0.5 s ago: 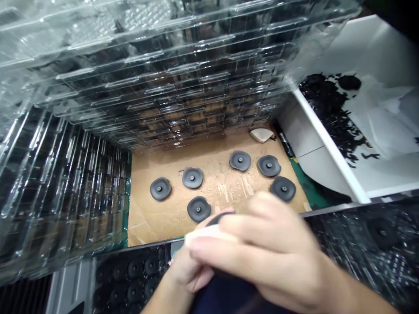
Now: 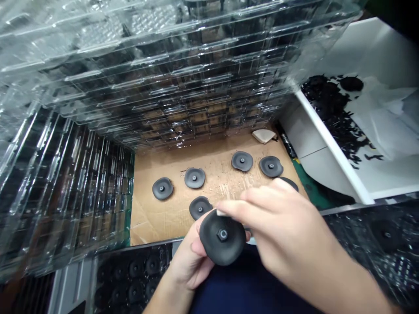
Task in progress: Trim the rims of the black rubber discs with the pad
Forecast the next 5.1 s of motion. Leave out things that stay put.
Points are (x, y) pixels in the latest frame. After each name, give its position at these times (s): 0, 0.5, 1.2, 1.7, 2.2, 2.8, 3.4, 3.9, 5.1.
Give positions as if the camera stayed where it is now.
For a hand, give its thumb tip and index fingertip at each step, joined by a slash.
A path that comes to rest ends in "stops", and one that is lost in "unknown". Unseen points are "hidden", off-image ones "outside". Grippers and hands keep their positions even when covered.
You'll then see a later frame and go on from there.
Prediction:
white triangular pad: (223, 212) (195, 213) (196, 237) (250, 246) (224, 230) (232, 189) stops
black rubber disc: (223, 235) (222, 230) (218, 215) (225, 235) (239, 260) (227, 241) (245, 241) (255, 262) (311, 106)
left hand: (215, 244)/(227, 225) (207, 236)/(221, 208) (213, 223)/(213, 204) (227, 245)/(220, 205) (239, 244)/(252, 238) (190, 237)/(225, 218) (260, 293)/(200, 210) outside/(226, 206) unknown
right hand: (229, 215)/(206, 219) (225, 217)/(200, 220) (222, 239)/(200, 226) (257, 249)/(231, 240) (229, 236)/(213, 244) (245, 205)/(233, 204) (252, 255)/(245, 245) (274, 296)/(277, 287) outside

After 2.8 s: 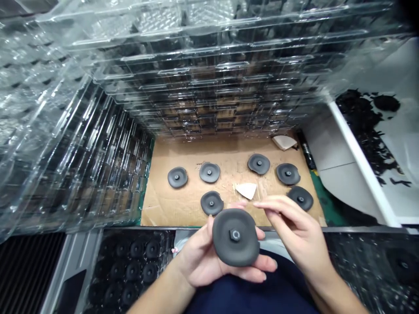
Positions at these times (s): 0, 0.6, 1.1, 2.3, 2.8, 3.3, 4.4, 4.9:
white triangular pad: (246, 190) (246, 190) (246, 190) (246, 190) (246, 190) (246, 190) (226, 215) (238, 214)
black rubber disc: (236, 237) (254, 241) (262, 262) (343, 119) hidden hidden hidden hidden
black rubber disc: hidden hidden hidden outside outside (346, 197) (209, 205) (216, 205)
left hand: (216, 222)/(249, 211) (276, 288)/(231, 198) outside/(251, 201) unknown
right hand: (263, 205)/(252, 201) (272, 252)/(265, 241) (293, 293)/(297, 285) outside unknown

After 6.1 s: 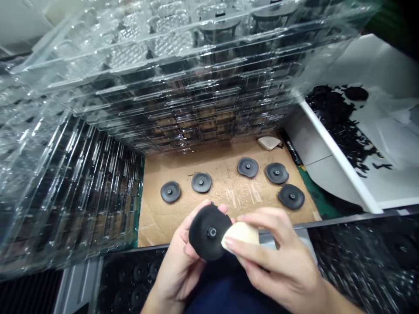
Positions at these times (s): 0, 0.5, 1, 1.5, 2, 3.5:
white triangular pad: (241, 237) (242, 221) (248, 190) (233, 231) (264, 218) hidden
black rubber disc: (211, 233) (214, 220) (216, 221) (215, 220) (215, 208) (239, 250)
left hand: (201, 239)/(210, 201) (223, 232)/(201, 199) (223, 231)/(204, 198) (223, 228)/(208, 198) (204, 214)/(209, 192) (248, 237)/(256, 234)
right hand: (244, 227)/(225, 225) (247, 229)/(231, 221) (247, 217)/(231, 207) (237, 231)/(218, 221) (269, 202)/(253, 207) (239, 238)/(216, 252)

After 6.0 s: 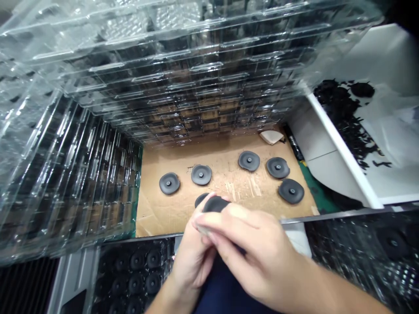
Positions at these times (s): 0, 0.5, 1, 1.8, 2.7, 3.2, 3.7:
white triangular pad: (203, 229) (238, 212) (209, 200) (262, 200) (228, 204) (244, 200) (251, 192)
black rubber disc: (218, 215) (222, 222) (224, 229) (225, 228) (211, 215) (204, 208) (208, 201)
left hand: (220, 225)/(213, 198) (218, 227)/(217, 194) (218, 230)/(226, 207) (208, 240)/(226, 200) unknown
right hand: (224, 231)/(202, 225) (242, 211)/(227, 211) (229, 201)/(209, 205) (258, 206)/(247, 198) (233, 207)/(211, 209) (248, 194)/(241, 189) (246, 198)/(241, 188)

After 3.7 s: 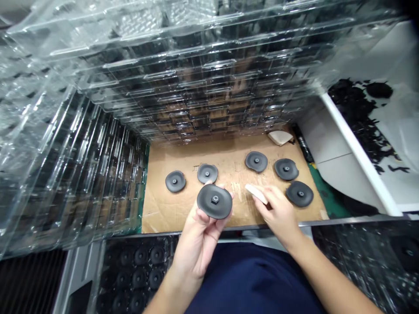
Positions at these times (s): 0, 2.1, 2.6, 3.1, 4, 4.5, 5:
white triangular pad: (257, 194) (263, 188) (248, 202) (224, 223) (224, 211) (238, 195) (245, 188)
black rubber disc: (215, 201) (252, 229) (250, 232) (248, 234) (236, 226) (242, 235) (235, 235)
left hand: (204, 204)/(211, 186) (255, 227)/(260, 206) unknown
right hand: (252, 199)/(247, 189) (265, 194)/(252, 184) (254, 218)/(226, 230) (251, 208)/(228, 220) (236, 216)/(218, 209) (254, 219)/(227, 231) (250, 186)/(242, 180)

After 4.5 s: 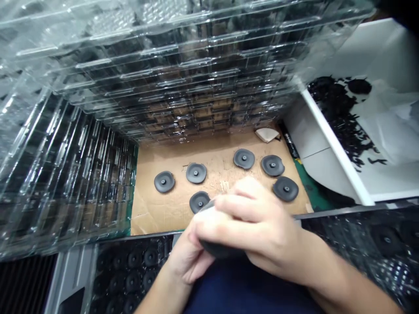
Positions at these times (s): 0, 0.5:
white triangular pad: (223, 193) (233, 186)
left hand: (224, 229)/(228, 209) (189, 229)/(223, 209)
right hand: (227, 216)/(204, 228) (237, 184)/(230, 178)

